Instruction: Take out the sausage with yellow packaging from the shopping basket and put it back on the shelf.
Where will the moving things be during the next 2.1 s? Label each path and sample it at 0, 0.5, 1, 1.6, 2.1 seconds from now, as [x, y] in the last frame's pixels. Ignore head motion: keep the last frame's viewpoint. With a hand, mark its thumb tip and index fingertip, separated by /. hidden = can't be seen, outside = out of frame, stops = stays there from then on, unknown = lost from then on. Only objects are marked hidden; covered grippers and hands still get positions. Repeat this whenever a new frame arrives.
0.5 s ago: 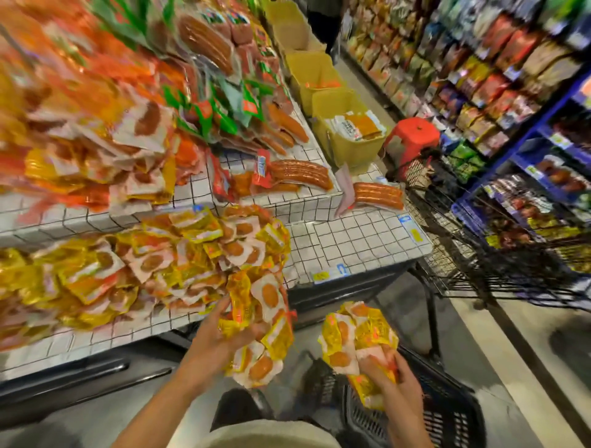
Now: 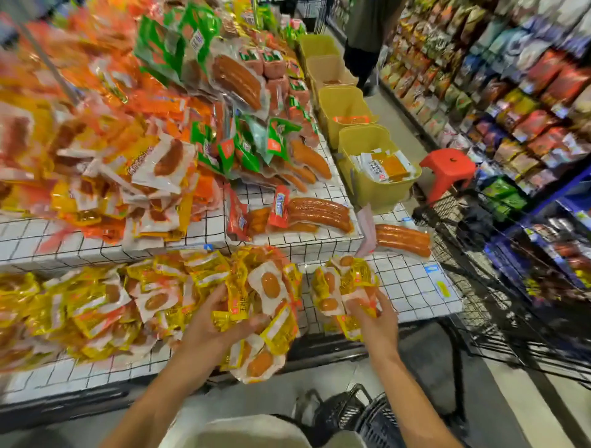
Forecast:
larger bunch of yellow sausage packets: [261, 312] [305, 293] [348, 257] [333, 277] [334, 275]
smaller bunch of yellow sausage packets: [345, 294] [365, 262] [365, 262] hidden hidden
left hand: [266, 319]/[237, 280] [312, 290]/[273, 256] [342, 254]/[315, 224] [340, 303]/[336, 273] [337, 303]/[331, 275]
right hand: [347, 303]/[363, 288] [347, 288]/[358, 273] [374, 251]/[372, 241] [339, 284]/[350, 256] [340, 284]/[349, 256]

